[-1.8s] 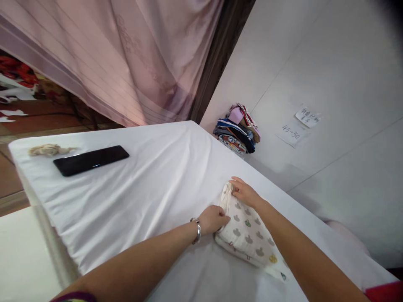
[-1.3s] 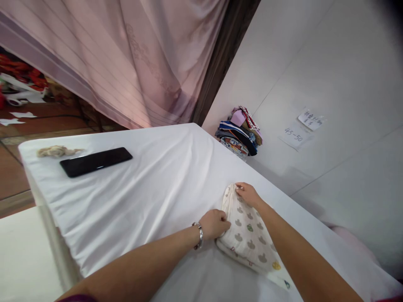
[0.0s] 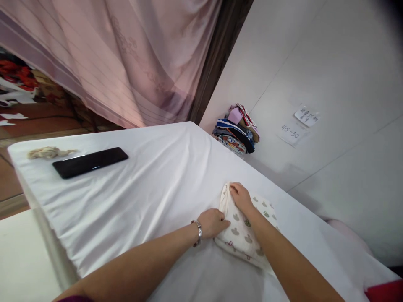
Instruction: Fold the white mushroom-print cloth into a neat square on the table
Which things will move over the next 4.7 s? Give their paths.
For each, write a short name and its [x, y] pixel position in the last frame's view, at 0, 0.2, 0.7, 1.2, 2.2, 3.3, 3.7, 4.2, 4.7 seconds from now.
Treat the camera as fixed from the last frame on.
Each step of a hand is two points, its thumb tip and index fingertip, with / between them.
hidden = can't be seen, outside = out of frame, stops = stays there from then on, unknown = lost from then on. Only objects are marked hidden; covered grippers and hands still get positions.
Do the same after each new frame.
white mushroom-print cloth: [247, 227] [248, 227] [250, 225] [255, 226] [289, 257] [295, 258] stops
left hand: [229, 222]/[222, 230] [229, 222]/[222, 230] [228, 221]/[221, 230] [234, 229]/[225, 239] [256, 239]/[247, 239] [274, 268]/[275, 265] [275, 264]/[273, 268] [276, 271]/[275, 269] [278, 272]/[277, 269]
right hand: [232, 187]/[228, 186] [230, 187]/[225, 185] [234, 210]/[233, 197] [265, 261]/[253, 238] outside outside outside outside outside

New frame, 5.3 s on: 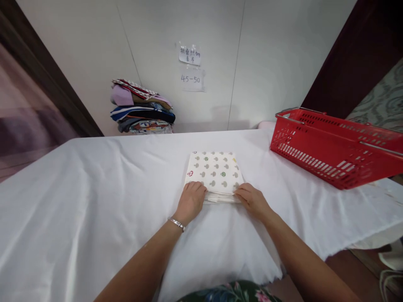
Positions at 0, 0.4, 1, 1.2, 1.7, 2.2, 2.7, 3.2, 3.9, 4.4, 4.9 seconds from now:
left hand: [205, 191]/[207, 194] [207, 195]/[209, 194] [208, 195]/[210, 192] [207, 193]/[209, 192] [206, 197]/[207, 199] [208, 196]/[211, 194] [206, 195]/[208, 198] [207, 199]/[209, 197] [205, 199]/[211, 196] [209, 200]/[211, 195] [210, 195]/[212, 193]

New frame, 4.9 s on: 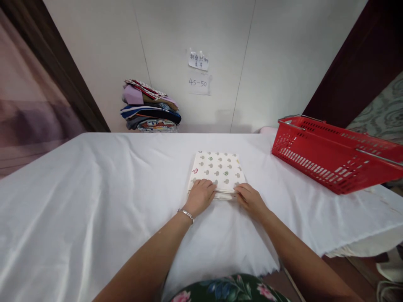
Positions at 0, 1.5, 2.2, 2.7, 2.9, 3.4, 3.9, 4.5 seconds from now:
left hand: [215, 191]/[216, 189] [211, 196]/[213, 199] [209, 198]/[206, 202] [215, 196]/[219, 183] [215, 197]/[218, 184] [214, 197]/[218, 185] [199, 179]/[194, 168] [209, 186]/[206, 174]
right hand: [239, 194]/[233, 191] [243, 203]/[234, 198] [226, 210]/[217, 196] [227, 214]/[218, 197] [226, 195]/[221, 179] [227, 177]/[227, 168] [235, 180]/[237, 170] [237, 178]/[235, 170]

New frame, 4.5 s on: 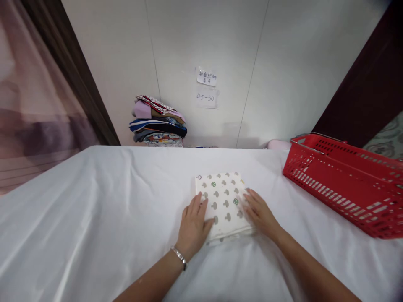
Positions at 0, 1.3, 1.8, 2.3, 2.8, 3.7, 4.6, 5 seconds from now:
white mushroom-print cloth: [223, 205] [226, 207] [228, 214] stops
left hand: [211, 218]/[208, 202] [207, 205]/[201, 200] [207, 205]/[201, 204] [203, 204]/[200, 204] [203, 207]/[200, 205] [205, 212]/[201, 205] [201, 208]/[201, 204] [204, 209]/[200, 204]
right hand: [244, 208]/[242, 196] [242, 245]/[231, 233] [246, 227]/[237, 217] [238, 199]/[237, 189] [229, 191]/[229, 181] [212, 203]/[209, 191] [206, 212]/[201, 202] [210, 203]/[205, 193]

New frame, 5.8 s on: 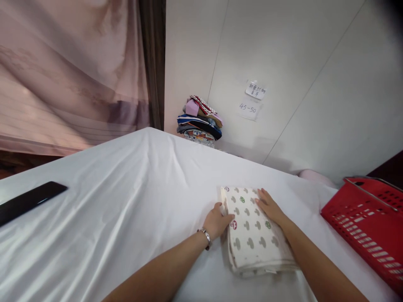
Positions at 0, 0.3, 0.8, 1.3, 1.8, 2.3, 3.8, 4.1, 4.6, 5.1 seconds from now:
white mushroom-print cloth: [254, 228] [256, 227] [240, 209] [229, 208] [229, 209] [229, 211] [233, 210] [229, 210] [226, 209] [225, 210]
left hand: [232, 216]/[222, 204] [235, 211]/[225, 208] [224, 198]/[221, 199] [210, 199]/[204, 204] [212, 206]/[203, 207] [212, 206]/[204, 208] [209, 197]/[202, 201] [215, 201]/[214, 191] stops
right hand: [257, 200]/[258, 191] [270, 215]/[274, 205] [259, 200]/[263, 190] [252, 205]/[256, 199] [258, 213]/[261, 205] [237, 226]/[234, 209] [214, 225]/[214, 207] [225, 211]/[224, 197] [235, 199]/[236, 189] [230, 186]/[232, 178]

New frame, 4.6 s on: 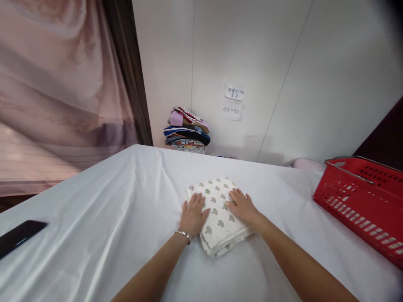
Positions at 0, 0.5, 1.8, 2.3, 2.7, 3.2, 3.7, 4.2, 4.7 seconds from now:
white mushroom-print cloth: [220, 214] [220, 215] [223, 209] stops
left hand: [207, 209]/[205, 198] [207, 210]/[206, 199] [227, 248]/[230, 230] [234, 235]/[235, 231] [251, 227]/[250, 225] [262, 222]/[260, 216] [264, 223]/[262, 220] stops
right hand: [227, 202]/[228, 191] [221, 190]/[224, 180] [266, 215]/[261, 208] [267, 223]/[262, 218] [269, 223]/[263, 219] [268, 222]/[263, 219] [270, 224]/[268, 224] [268, 225]/[265, 224] [267, 224]/[264, 223]

